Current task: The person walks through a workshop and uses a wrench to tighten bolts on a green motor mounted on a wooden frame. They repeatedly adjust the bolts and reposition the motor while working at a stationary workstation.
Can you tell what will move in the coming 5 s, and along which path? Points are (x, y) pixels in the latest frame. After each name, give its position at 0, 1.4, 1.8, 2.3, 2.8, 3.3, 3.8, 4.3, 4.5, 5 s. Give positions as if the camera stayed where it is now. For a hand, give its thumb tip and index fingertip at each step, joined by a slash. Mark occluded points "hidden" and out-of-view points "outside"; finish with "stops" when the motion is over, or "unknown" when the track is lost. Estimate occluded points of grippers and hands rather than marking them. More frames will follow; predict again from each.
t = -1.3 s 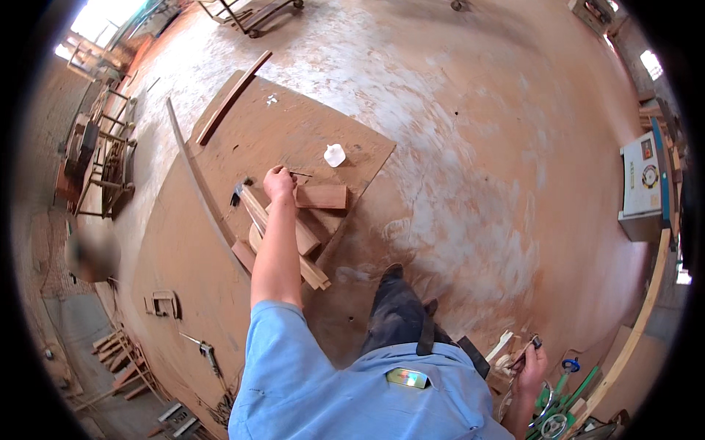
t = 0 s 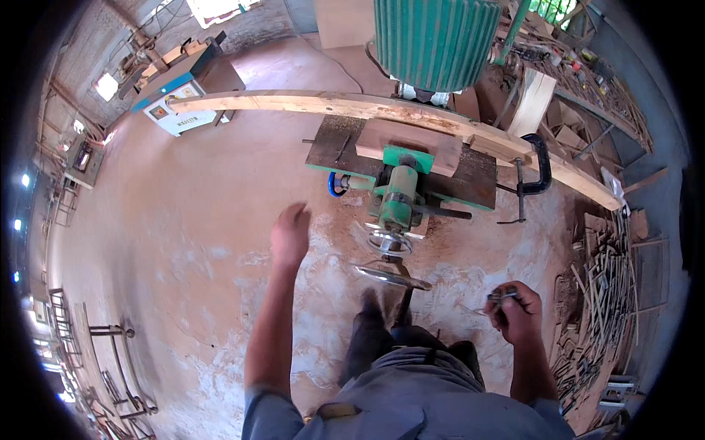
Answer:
metal chuck key with string loop: (502, 297) (524, 243) (519, 241) (511, 233) (466, 133) (455, 131) (453, 133) (456, 136) (457, 137) (460, 131)
thin drill bit: (306, 208) hidden hidden hidden (408, 113) stops
left hand: (305, 214)/(302, 206) (410, 117)/(412, 113) (407, 110)/(407, 110) stops
right hand: (504, 299)/(495, 295) (530, 242)/(523, 244) (524, 240)/(519, 241) (511, 229)/(506, 226) (466, 138)/(465, 137) (456, 136)/(454, 134) (455, 138)/(452, 136) (460, 137)/(452, 138) stops

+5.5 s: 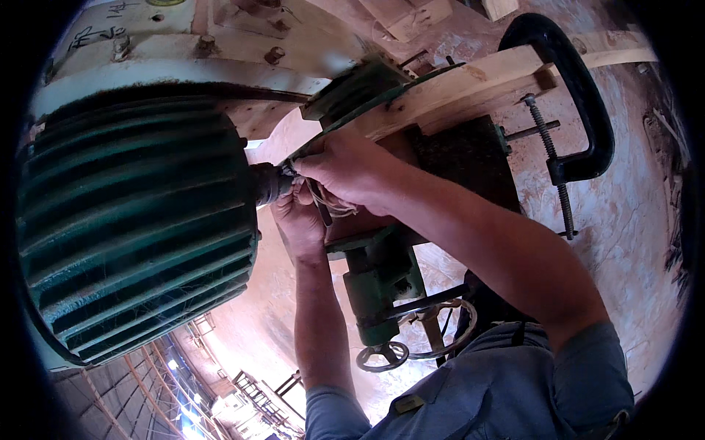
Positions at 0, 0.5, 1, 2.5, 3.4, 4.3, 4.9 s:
metal chuck key with string loop: (302, 172) (297, 172) (291, 162) (293, 169) (290, 171) (314, 145) (293, 170)
left hand: (290, 182)/(298, 172) (296, 182)/(300, 172) (307, 181)/(303, 172) (304, 178)/(299, 168) (289, 189)/(290, 170) stops
right hand: (299, 166)/(298, 175) (291, 160)/(302, 159) (302, 170)/(306, 165) (311, 175)/(298, 156) (297, 176)/(302, 158) (306, 148)/(313, 160) (312, 172)/(308, 160)

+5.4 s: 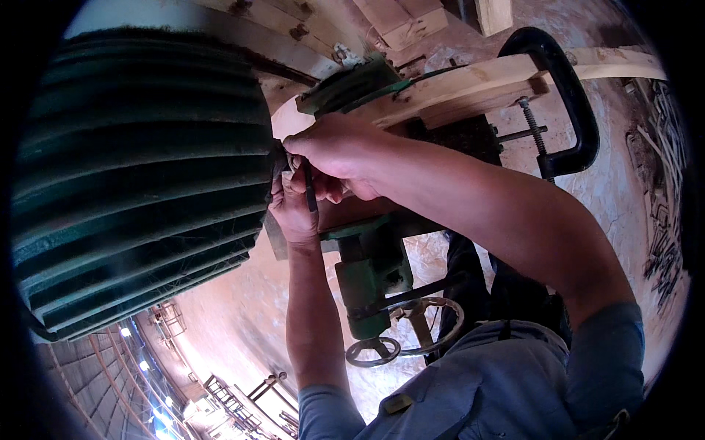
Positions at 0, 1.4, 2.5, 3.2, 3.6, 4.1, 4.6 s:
metal chuck key with string loop: (300, 165) (295, 153) (301, 129) (301, 123) (345, 118) (308, 149) (303, 150)
left hand: (293, 169)/(293, 162) (293, 170)/(293, 153) (277, 173)/(263, 153) (280, 165)/(269, 147) (288, 159)/(272, 148) (262, 160)/(257, 139) (270, 147)/(270, 139)
right hand: (289, 145)/(297, 170) (312, 157)/(315, 142) (297, 147)/(291, 134) (289, 127)/(295, 129) (332, 126)/(338, 125) (309, 160)/(309, 147) (303, 161)/(304, 140)

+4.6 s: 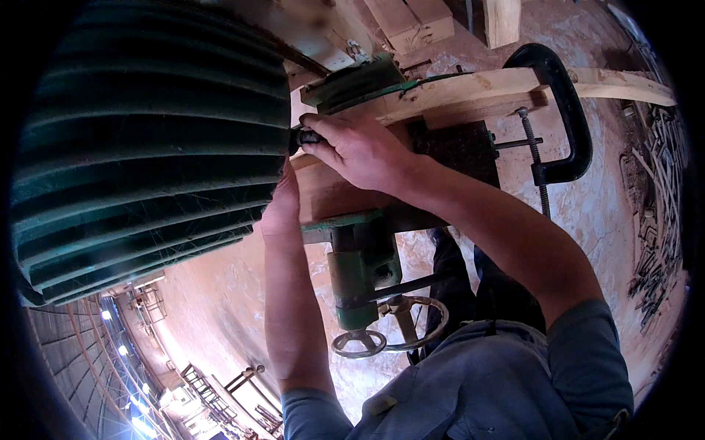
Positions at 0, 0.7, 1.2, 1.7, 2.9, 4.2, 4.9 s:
metal chuck key with string loop: (308, 136) (304, 110) (307, 120) (325, 112) (314, 122) (332, 82) (316, 128)
dark metal drill chuck: (294, 140) hidden hidden hidden hidden hidden (306, 131)
left hand: (276, 130)/(275, 123) (284, 123)/(269, 115) (279, 143)/(274, 129) (285, 146)/(274, 133) stops
right hand: (308, 147)/(310, 127) (294, 113)/(301, 112) (298, 107)/(308, 129) (315, 91)/(320, 99) (309, 134)/(315, 129) (324, 94)/(332, 112) (314, 137)/(313, 130)

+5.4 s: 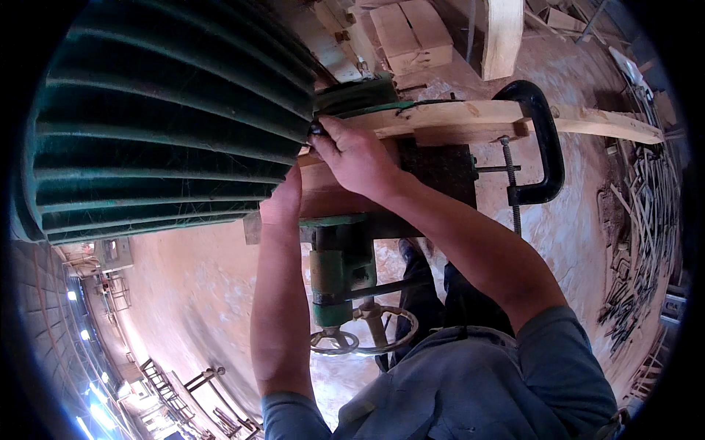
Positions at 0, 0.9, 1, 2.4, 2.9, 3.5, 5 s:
left hand: (288, 139)/(282, 130) (303, 140)/(290, 131) (303, 141)/(290, 132) (277, 143)/(274, 131) (280, 147)/(267, 132) (272, 148)/(268, 136) (295, 138)/(279, 121)
right hand: (314, 140)/(319, 135) (312, 127)/(311, 120) (311, 130)/(307, 120) (313, 138)/(311, 126) (314, 125)/(314, 128) (302, 139)/(307, 132) (307, 116)/(307, 125)

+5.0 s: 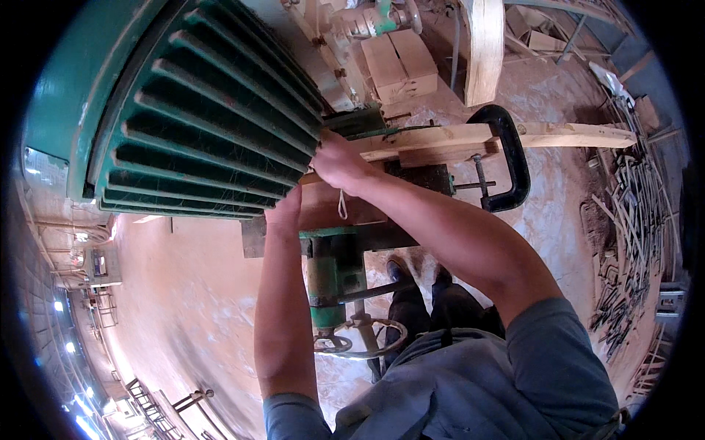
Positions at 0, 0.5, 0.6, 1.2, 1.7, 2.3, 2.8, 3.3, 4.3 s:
metal chuck key with string loop: hidden hidden (347, 138) (416, 185) (427, 209) (450, 188) (447, 198) (413, 264) (424, 260)
left hand: (296, 159)/(283, 144) (292, 152)/(274, 140) (296, 155)/(278, 148) (381, 252)/(384, 240) (345, 237)/(352, 232) (408, 244)/(414, 235) (382, 245)/(392, 239) (390, 239)/(397, 239) (396, 242)/(399, 246)
right hand: (307, 141)/(306, 149) (319, 139)/(320, 146) (341, 128)/(341, 144) (428, 163)/(415, 179) (433, 190)/(419, 201) (466, 168)/(449, 180) (454, 179)/(441, 196) (419, 249)/(403, 235) (415, 247)/(407, 251)

